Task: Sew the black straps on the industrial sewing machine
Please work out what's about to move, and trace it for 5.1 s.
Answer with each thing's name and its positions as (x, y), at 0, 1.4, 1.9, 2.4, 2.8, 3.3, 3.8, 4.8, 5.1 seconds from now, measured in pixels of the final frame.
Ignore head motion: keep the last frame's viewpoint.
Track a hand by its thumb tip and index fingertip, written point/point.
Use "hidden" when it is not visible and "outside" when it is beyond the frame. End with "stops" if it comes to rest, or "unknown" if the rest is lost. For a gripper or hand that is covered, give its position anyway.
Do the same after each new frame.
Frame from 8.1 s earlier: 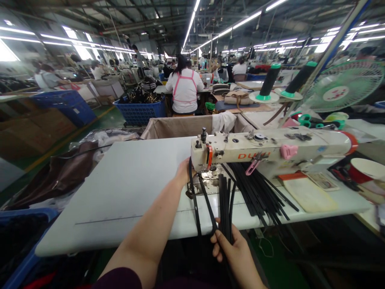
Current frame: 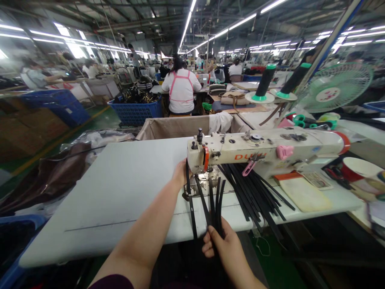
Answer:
bunch of black straps: (217, 213) hidden (222, 214) (221, 219) (221, 219) (221, 220) (218, 215) stops
black strap: (203, 204) hidden (200, 191) hidden hidden hidden hidden hidden hidden
black strap: hidden hidden hidden hidden hidden (208, 209) (204, 203) stops
left hand: (197, 167)/(196, 163) (197, 186)/(199, 182) (201, 191)/(201, 182) (202, 194)/(200, 184) (201, 192)/(200, 183) (190, 178)/(193, 174) (196, 168)/(194, 166) unknown

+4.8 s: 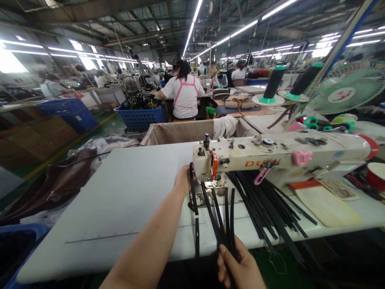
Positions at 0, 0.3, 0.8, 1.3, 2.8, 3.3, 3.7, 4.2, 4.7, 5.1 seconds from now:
bunch of black straps: (227, 229) (228, 228) (229, 228) (230, 236) (225, 225) (225, 223) (227, 223) (241, 216) hidden hidden
long chain of joined black straps: (194, 215) (193, 216) (197, 215) (197, 215) (195, 216) (196, 215) (196, 215) (203, 221) stops
black strap: hidden hidden hidden hidden (211, 217) (210, 213) (211, 214) (210, 215) (207, 202) hidden
right hand: (218, 240)/(220, 233) (217, 236)/(218, 231) (222, 236)/(219, 236) (228, 252)/(222, 253) (217, 240)/(218, 232) (214, 235)/(218, 229) (216, 234)/(219, 230) (239, 229)/(236, 221) (244, 211)/(255, 202) (247, 210)/(249, 208)

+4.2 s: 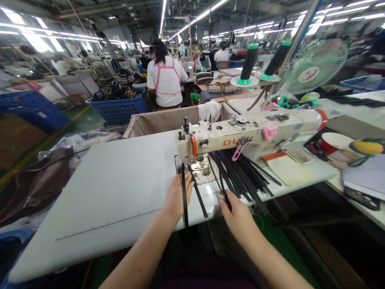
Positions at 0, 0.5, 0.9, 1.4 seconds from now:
black strap: (198, 193) (195, 182) hidden hidden
right hand: (221, 198)/(219, 193) (226, 185)/(235, 176) (229, 184)/(230, 182) (227, 181)/(229, 181)

